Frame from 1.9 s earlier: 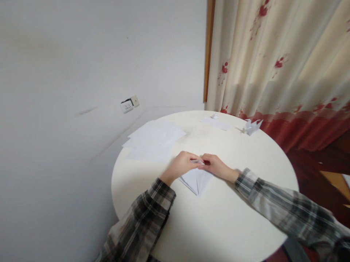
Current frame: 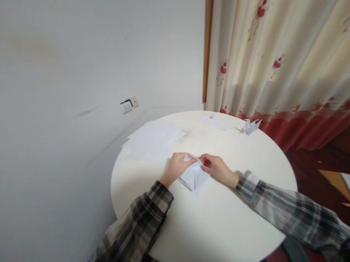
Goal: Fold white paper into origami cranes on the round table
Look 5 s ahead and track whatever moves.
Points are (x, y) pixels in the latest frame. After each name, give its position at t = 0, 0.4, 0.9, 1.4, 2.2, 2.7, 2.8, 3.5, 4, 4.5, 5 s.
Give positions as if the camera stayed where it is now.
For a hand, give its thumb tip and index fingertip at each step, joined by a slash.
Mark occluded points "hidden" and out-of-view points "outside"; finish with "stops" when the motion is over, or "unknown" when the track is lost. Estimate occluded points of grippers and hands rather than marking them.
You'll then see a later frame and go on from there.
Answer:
partly folded white origami paper: (194, 176) (194, 176) (194, 176) (198, 172) (196, 171) (197, 168) (198, 168) (198, 165) (197, 163) stops
left hand: (197, 160)/(197, 160) (197, 163)/(198, 162) (195, 159)/(191, 164) (192, 172)/(192, 171) (195, 167)/(194, 164) (200, 165)/(201, 163) (201, 162)/(202, 163) (202, 162)/(201, 162) stops
right hand: (203, 167)/(199, 161) (202, 166)/(200, 161) (201, 166)/(200, 162) (201, 166)/(200, 162) (200, 167)/(199, 164) (203, 164)/(201, 162) (202, 164)/(202, 160) (200, 167)/(203, 155) (199, 166)/(205, 160) stops

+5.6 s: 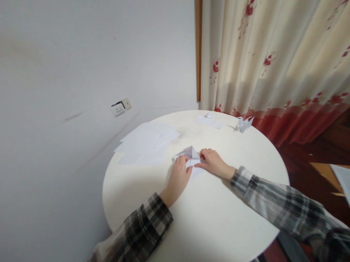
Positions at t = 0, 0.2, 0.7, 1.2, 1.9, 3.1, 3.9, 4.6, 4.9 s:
partly folded white origami paper: (192, 161) (190, 159) (189, 162) (190, 162) (190, 161) (192, 171) stops
left hand: (191, 166)/(192, 161) (194, 173)/(199, 170) (196, 174)/(201, 169) (197, 174)/(201, 169) (198, 175)/(202, 171) (196, 148)/(192, 153) (196, 147)/(191, 154) (196, 149)/(192, 154) (195, 147)/(193, 147)
right hand: (195, 165)/(201, 159) (196, 164)/(200, 159) (198, 159)/(200, 161) (198, 159)/(199, 160) (196, 159)/(204, 162) (195, 163)/(200, 166) (194, 167)/(200, 168) stops

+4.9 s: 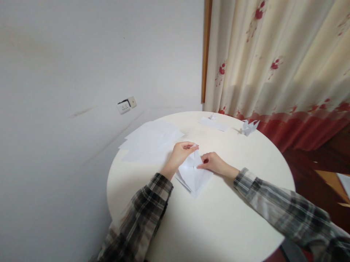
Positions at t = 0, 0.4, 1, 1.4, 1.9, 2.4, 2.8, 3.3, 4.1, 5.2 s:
partly folded white origami paper: (194, 172) (194, 172) (193, 172) (196, 175) (196, 176) (195, 171) (194, 170) (195, 169) (197, 167) (193, 164)
left hand: (200, 148)/(198, 148) (198, 144)/(198, 148) (199, 157)/(193, 159) (189, 168)/(192, 166) (185, 174)/(192, 171) (185, 164)/(183, 172) (185, 163)/(185, 168) (185, 162)/(187, 164) (204, 175)/(207, 166) (209, 191)/(204, 178)
right hand: (197, 168)/(203, 169) (197, 168)/(203, 168) (197, 167)/(201, 168) (199, 166)/(203, 166) (202, 167)/(200, 168) (200, 163)/(200, 165) (201, 162)/(201, 164) (202, 162)/(202, 160) (204, 162)/(201, 163) (199, 163)/(206, 168)

